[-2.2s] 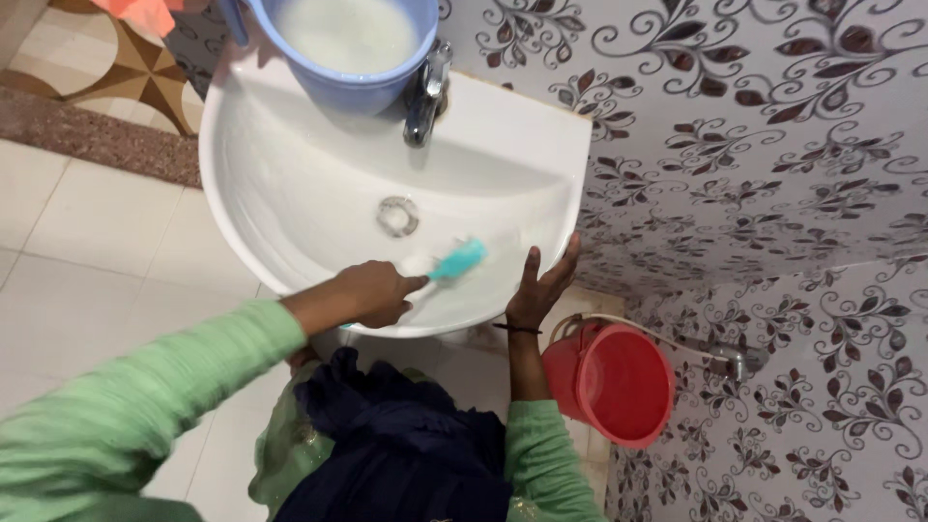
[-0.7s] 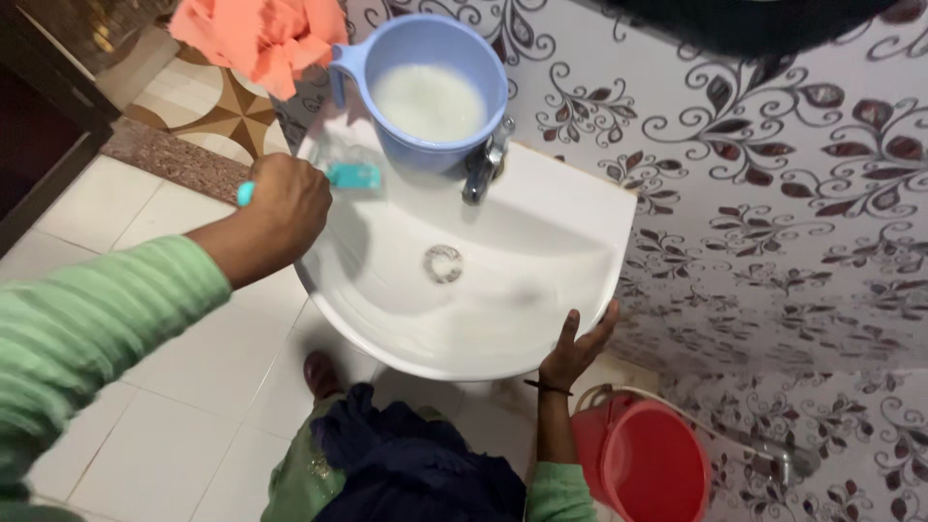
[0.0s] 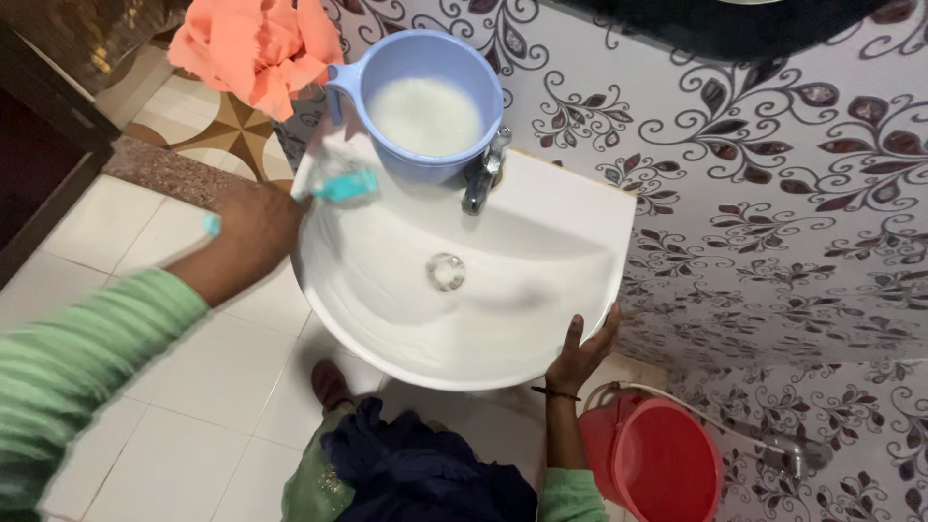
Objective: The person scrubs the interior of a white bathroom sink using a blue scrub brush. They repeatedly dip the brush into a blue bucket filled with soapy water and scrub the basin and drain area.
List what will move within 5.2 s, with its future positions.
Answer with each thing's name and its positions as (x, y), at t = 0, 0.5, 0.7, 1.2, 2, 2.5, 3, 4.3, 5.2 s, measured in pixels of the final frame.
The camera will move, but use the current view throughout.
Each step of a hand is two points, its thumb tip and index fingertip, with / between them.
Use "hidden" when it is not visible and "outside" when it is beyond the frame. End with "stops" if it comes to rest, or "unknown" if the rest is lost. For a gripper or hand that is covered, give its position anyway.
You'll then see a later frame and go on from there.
turquoise scrub brush: (297, 200) (347, 214) (325, 145) (308, 194) (297, 213) (369, 350) (357, 351) (466, 317) (486, 336)
left hand: (302, 249)/(302, 244) (333, 230)/(329, 228) (306, 165)/(305, 152) (304, 203)/(318, 188) (269, 226)/(302, 209) (336, 376)/(363, 341) (313, 367)/(353, 346) (500, 400)/(475, 348) (299, 251)/(307, 235)
right hand: (576, 317)/(616, 306) (573, 314)/(611, 302) (577, 316)/(614, 304) (581, 317)/(617, 303) (587, 315)/(622, 301) (590, 317)/(625, 304) (594, 319)/(629, 304) (460, 325)/(475, 302) (489, 343)/(449, 323)

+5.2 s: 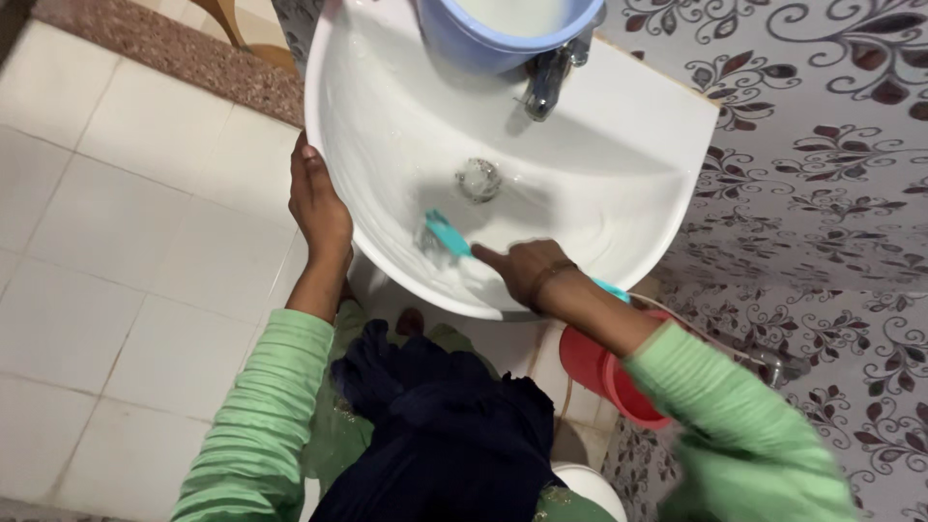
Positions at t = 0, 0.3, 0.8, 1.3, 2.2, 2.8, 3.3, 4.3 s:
turquoise scrub brush: (515, 264) (500, 278) (452, 240) (426, 147) (411, 157) (414, 148) (412, 175) (453, 186)
left hand: (307, 152)/(311, 129) (304, 156)/(309, 134) (275, 166)/(313, 136) (284, 166)/(319, 139) (302, 147)/(328, 118) (306, 23)/(305, 2) (310, 28)/(309, 10) (311, 23)/(304, 2)
right hand: (518, 272)/(473, 246) (495, 290)/(460, 261) (456, 248)/(413, 215) (418, 164)/(401, 123) (411, 168)/(397, 132) (404, 164)/(395, 123) (407, 185)/(392, 152) (448, 198)/(445, 158)

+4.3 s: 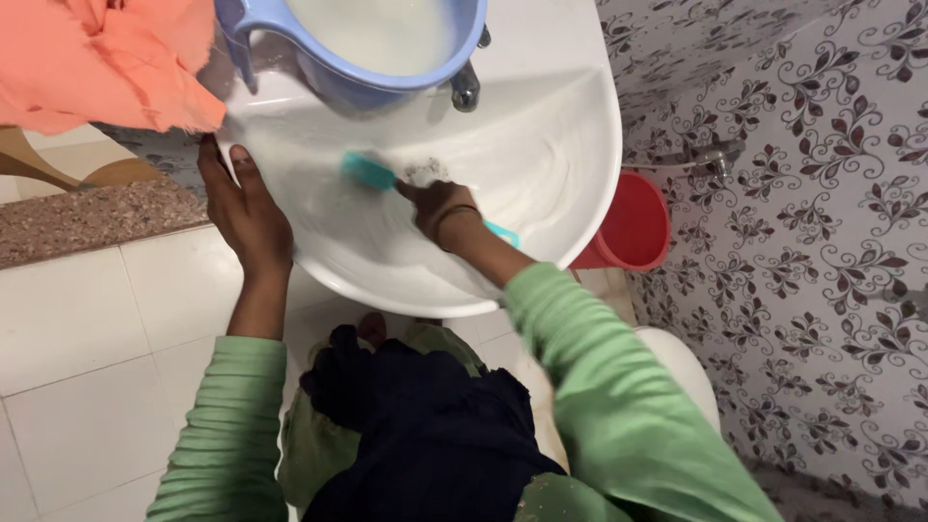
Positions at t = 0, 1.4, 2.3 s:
turquoise scrub brush: (428, 200) (372, 220) (475, 245)
left hand: (238, 148)/(206, 129) (223, 164)/(204, 141) (224, 157)/(209, 140)
right hand: (432, 213)/(404, 181) (369, 226)/(352, 199) (470, 252)/(445, 236)

